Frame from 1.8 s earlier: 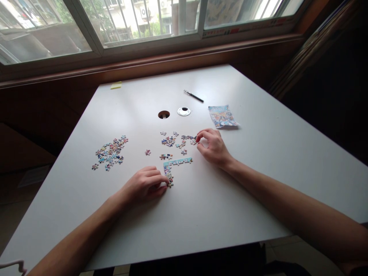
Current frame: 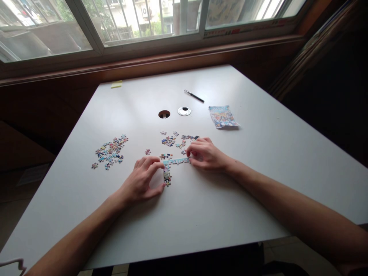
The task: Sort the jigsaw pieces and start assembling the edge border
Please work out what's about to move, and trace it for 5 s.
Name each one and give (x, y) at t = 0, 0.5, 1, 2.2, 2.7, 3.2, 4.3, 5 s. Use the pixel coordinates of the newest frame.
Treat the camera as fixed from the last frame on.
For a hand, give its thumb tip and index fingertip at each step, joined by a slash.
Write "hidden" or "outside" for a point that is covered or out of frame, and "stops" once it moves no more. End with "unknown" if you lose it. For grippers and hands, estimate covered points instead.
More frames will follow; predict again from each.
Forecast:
blue-purple jigsaw piece: (164, 142) (164, 142) (164, 142) (164, 142) (164, 142) (164, 142) (160, 144) (157, 146)
left hand: (161, 182)/(165, 169) (161, 184)/(166, 170) (162, 184)/(166, 170) (159, 172)/(160, 160) (161, 166)/(163, 155) (160, 160)/(161, 149) (159, 146)/(160, 142) (163, 144)/(164, 141)
right hand: (192, 159)/(190, 158) (192, 159)/(190, 158) (192, 159)/(190, 158) (188, 164)/(181, 152) (189, 156)/(185, 149) (195, 147)/(192, 142) stops

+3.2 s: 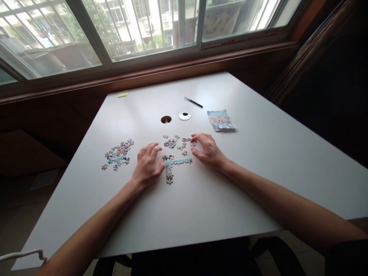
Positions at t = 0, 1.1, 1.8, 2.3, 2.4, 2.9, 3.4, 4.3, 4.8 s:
multicolored jigsaw edge piece: (169, 142) (169, 142) (164, 144) (164, 146) (164, 147) (169, 150) (176, 156) (178, 167) (176, 170)
blue-purple jigsaw piece: (166, 144) (162, 146) (160, 149) stops
left hand: (162, 161)/(163, 151) (161, 149)/(162, 145) (165, 146)/(166, 144) (164, 148)/(165, 146) (164, 149)/(167, 148) (168, 152)/(170, 153) (174, 161)/(178, 160) (170, 171)/(174, 166) (163, 167)/(163, 168)
right hand: (194, 149)/(191, 144) (194, 148)/(192, 143) (194, 148)/(192, 143) (194, 148)/(192, 143) (194, 148)/(192, 144) (189, 156)/(186, 151) (186, 164)/(181, 158) (187, 168)/(186, 169) (186, 171)/(186, 174)

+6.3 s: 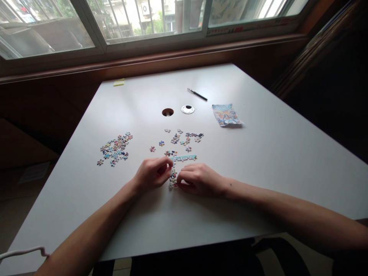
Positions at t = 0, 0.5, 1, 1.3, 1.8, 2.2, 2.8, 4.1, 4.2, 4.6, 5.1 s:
multicolored jigsaw edge piece: (175, 186) (175, 183) (174, 184) (173, 184) hidden hidden hidden hidden hidden hidden (177, 177)
left hand: (169, 169)/(171, 170) (169, 169)/(171, 170) (169, 170)/(171, 171) (169, 170)/(170, 171) (169, 170)/(170, 170) (168, 170)/(170, 171) (169, 170)/(170, 171) (166, 166)/(168, 167) (165, 164)/(167, 165) (164, 161)/(169, 157) (173, 176)/(176, 161)
right hand: (181, 183)/(182, 186) (181, 183)/(182, 184) (181, 184)/(179, 183) (182, 187)/(175, 187) (182, 188)/(174, 186) (183, 190)/(174, 189) (183, 190)/(174, 189) (183, 185)/(173, 179) (183, 184)/(173, 179) (185, 180)/(176, 176) (201, 154)/(195, 153)

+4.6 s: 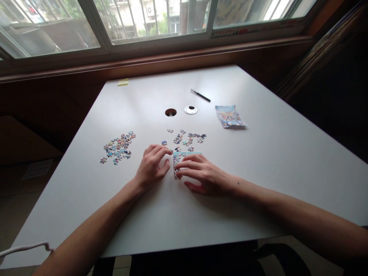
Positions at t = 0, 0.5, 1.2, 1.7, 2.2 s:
left hand: (167, 160)/(172, 156) (175, 175)/(178, 161) (170, 164)/(173, 161) (157, 156)/(156, 146) (158, 155)/(158, 144)
right hand: (188, 180)/(179, 176) (204, 154)/(198, 153) (207, 150)/(204, 148) (210, 149)/(208, 146) (212, 148)/(211, 145)

